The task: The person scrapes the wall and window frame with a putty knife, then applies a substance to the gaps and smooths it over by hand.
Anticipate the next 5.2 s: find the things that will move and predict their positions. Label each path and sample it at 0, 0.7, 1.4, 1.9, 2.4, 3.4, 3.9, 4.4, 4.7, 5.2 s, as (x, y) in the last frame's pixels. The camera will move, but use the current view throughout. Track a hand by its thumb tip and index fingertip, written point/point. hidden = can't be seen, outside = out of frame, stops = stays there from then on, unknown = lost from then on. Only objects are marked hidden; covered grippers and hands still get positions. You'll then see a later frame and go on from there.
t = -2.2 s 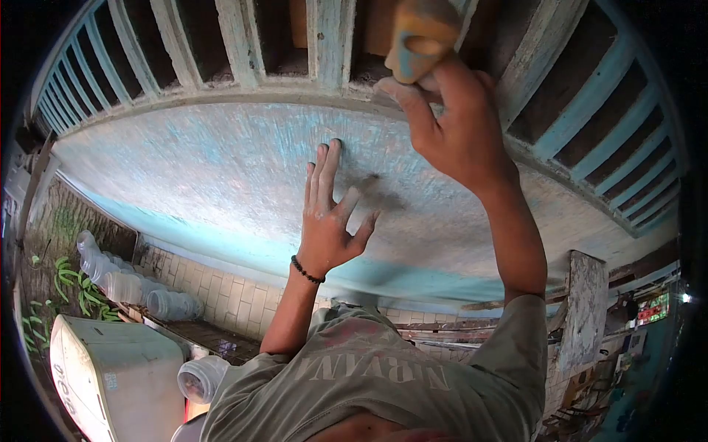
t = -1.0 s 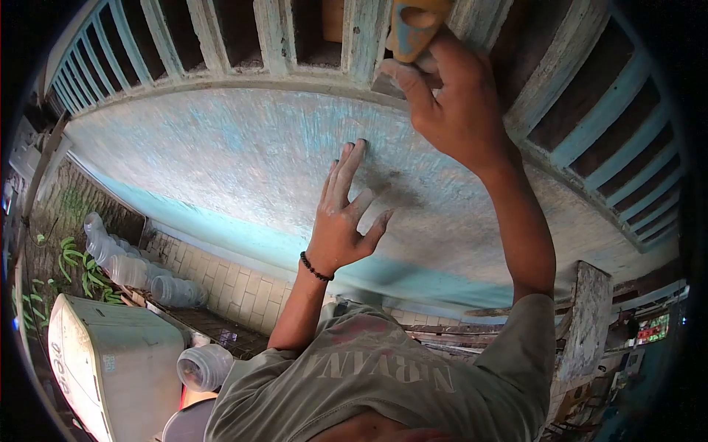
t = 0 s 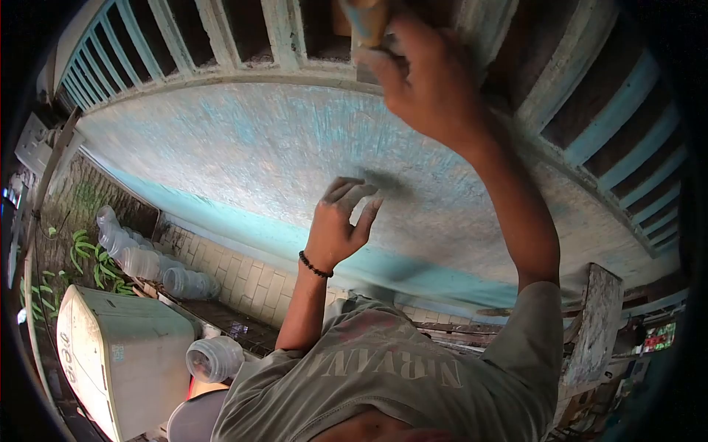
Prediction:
putty knife with orange handle: (370, 38) (347, 31) (323, 30) (306, 56) (284, 49) (539, 276) (506, 278) (500, 278) (513, 291) (542, 288)
left hand: (372, 197)/(376, 197) (367, 201)/(367, 200) (364, 193)/(364, 184) (358, 197)/(359, 187) (355, 195)/(356, 190) (464, 251)/(471, 233) (488, 259)/(491, 251) (508, 254)/(515, 246) (522, 263)/(536, 254) (553, 252)/(562, 238)
right hand: (366, 58)/(374, 37) (350, 47)/(347, 22) (330, 42)/(326, 20) (304, 41)/(301, 19) (295, 75)/(295, 52) (538, 272)/(541, 269) (514, 287)/(514, 283) (487, 287)/(481, 277) (494, 299)/(498, 286) (523, 289)/(542, 266)

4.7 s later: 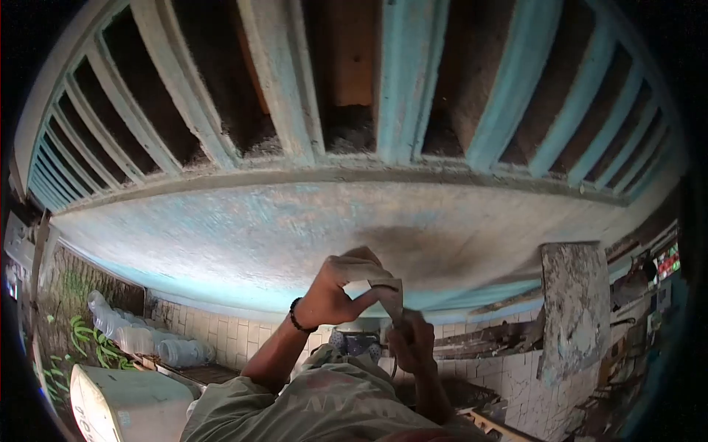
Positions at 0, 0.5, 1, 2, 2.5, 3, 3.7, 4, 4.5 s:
putty knife with orange handle: (398, 323) (408, 322) (430, 245) (422, 219) (429, 214) (421, 224) (432, 206) (441, 189) (432, 201)
left hand: (385, 295)/(396, 283) (395, 282)/(397, 264) (426, 230)/(425, 248) (420, 193)/(418, 228) (423, 188)/(417, 221) (419, 193)/(415, 226) (425, 173)/(421, 209) (430, 164)/(425, 199) (423, 175)/(418, 206)
right hand: (392, 330)/(395, 315) (397, 322)/(422, 290) (428, 261)/(442, 212) (425, 239)/(440, 193) (423, 235)/(445, 191) (418, 238)/(446, 198) (428, 226)/(456, 176) (436, 218)/(463, 163) (428, 227)/(453, 173)

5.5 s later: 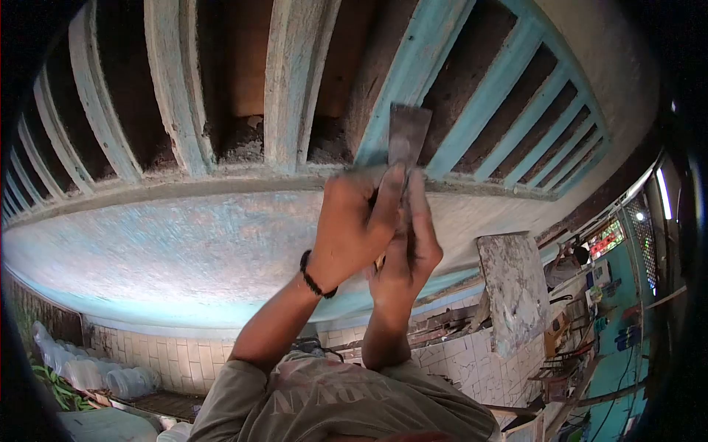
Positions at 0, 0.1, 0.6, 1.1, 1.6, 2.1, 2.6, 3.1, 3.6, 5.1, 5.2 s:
putty knife with orange handle: (397, 199) (405, 194) (391, 205) (379, 222) (382, 230) (384, 222) (378, 226) (369, 243) (374, 235) (379, 239) (377, 241)
left hand: (398, 172)/(387, 203) (400, 169)/(388, 201) (389, 181)/(378, 212) (379, 192)/(372, 224) (381, 204)/(377, 225) (381, 204)/(380, 225) (374, 208)/(372, 234) (368, 225)/(364, 258) (370, 219)/(365, 249) (377, 223)/(374, 253) (376, 226)/(375, 253)
right hand: (399, 222)/(415, 173) (400, 220)/(417, 172) (389, 230)/(404, 186) (377, 244)/(397, 199) (376, 258)/(399, 207) (377, 248)/(402, 201) (371, 249)/(397, 205) (365, 262)/(391, 224) (365, 260)/(390, 218) (378, 257)/(392, 219) (380, 256)/(391, 219)

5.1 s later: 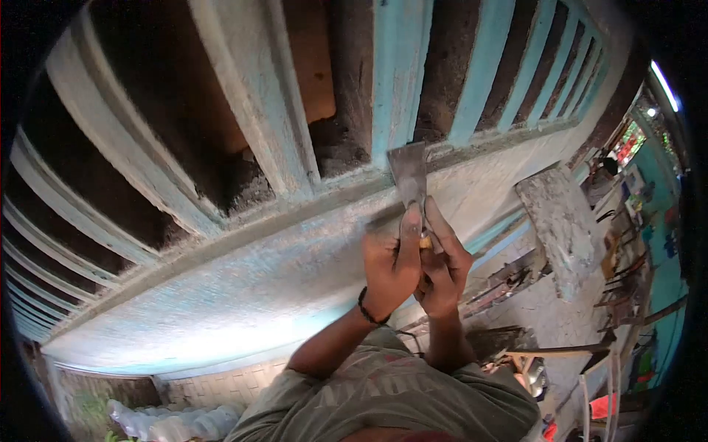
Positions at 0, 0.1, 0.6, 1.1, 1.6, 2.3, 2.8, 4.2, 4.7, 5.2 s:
putty knife with orange handle: (423, 231) (421, 233) (430, 218) (431, 229) (434, 215) (439, 224) (438, 220) (444, 202) (444, 201) (449, 181)
left hand: (416, 216)/(421, 246) (416, 219)/(422, 246) (417, 206)/(434, 229) (417, 210)/(434, 239) (424, 198)/(436, 231) (427, 200)/(439, 236) (428, 196)/(438, 227) (432, 173)/(451, 212) (431, 173)/(442, 208) (437, 161)/(452, 198)
right hand: (428, 250)/(430, 204) (429, 249)/(429, 205) (441, 241)/(434, 196) (441, 249)/(437, 200) (444, 237)/(442, 191) (444, 244)/(448, 193) (445, 239)/(450, 186) (451, 231)/(460, 169) (452, 225)/(463, 164) (456, 218)/(461, 154)

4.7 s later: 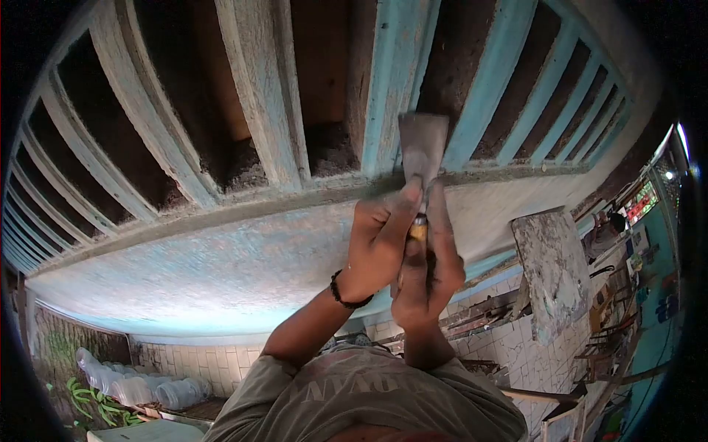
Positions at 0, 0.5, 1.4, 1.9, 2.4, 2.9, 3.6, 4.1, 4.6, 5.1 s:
putty knife with orange handle: (419, 217) (427, 199) (430, 194) (423, 208) (414, 229) (415, 217) (423, 204) (416, 211) (414, 209) (418, 195)
left hand: (412, 189)/(418, 224) (418, 179)/(428, 216) (424, 164)/(425, 210) (420, 177)/(421, 220) (408, 207)/(413, 245) (413, 203)/(414, 234) (423, 189)/(421, 228) (412, 199)/(410, 217) (413, 185)/(404, 196) (413, 181)/(406, 195)
right hand: (421, 240)/(443, 185) (425, 234)/(444, 175) (434, 222)/(443, 167) (433, 227)/(442, 172) (417, 249)/(430, 202) (419, 235)/(424, 193) (430, 225)/(431, 180) (421, 236)/(430, 190) (422, 231)/(427, 188) (429, 222)/(429, 182)

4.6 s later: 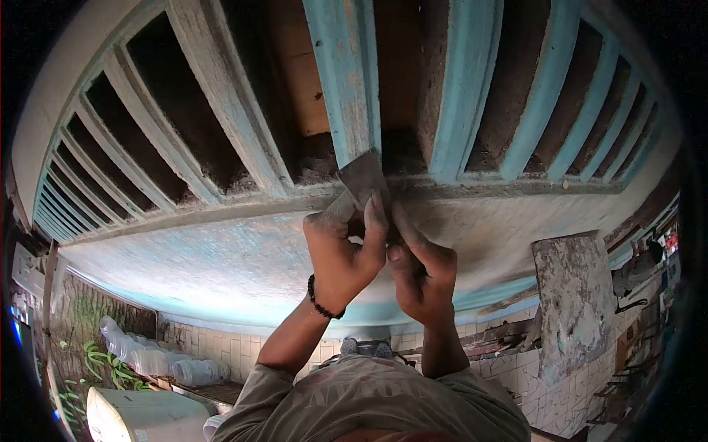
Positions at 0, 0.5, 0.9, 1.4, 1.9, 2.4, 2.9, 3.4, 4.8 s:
putty knife with orange handle: (385, 221) (391, 207) (393, 206) (395, 190) (387, 190) (386, 176) (391, 148) (388, 153) (396, 167)
left hand: (382, 196)/(378, 208) (383, 192)/(380, 207) (382, 184)/(379, 200) (383, 170)/(374, 190) (374, 166)/(372, 183) (374, 152)/(362, 179) (377, 126)/(363, 158) (378, 117)/(365, 150) (384, 132)/(371, 162)
right hand: (395, 244)/(399, 200) (403, 236)/(403, 194) (404, 234)/(404, 189) (407, 222)/(405, 176) (397, 222)/(399, 174) (397, 210)/(400, 159) (406, 193)/(405, 140) (407, 187)/(405, 133) (411, 200)/(410, 147)

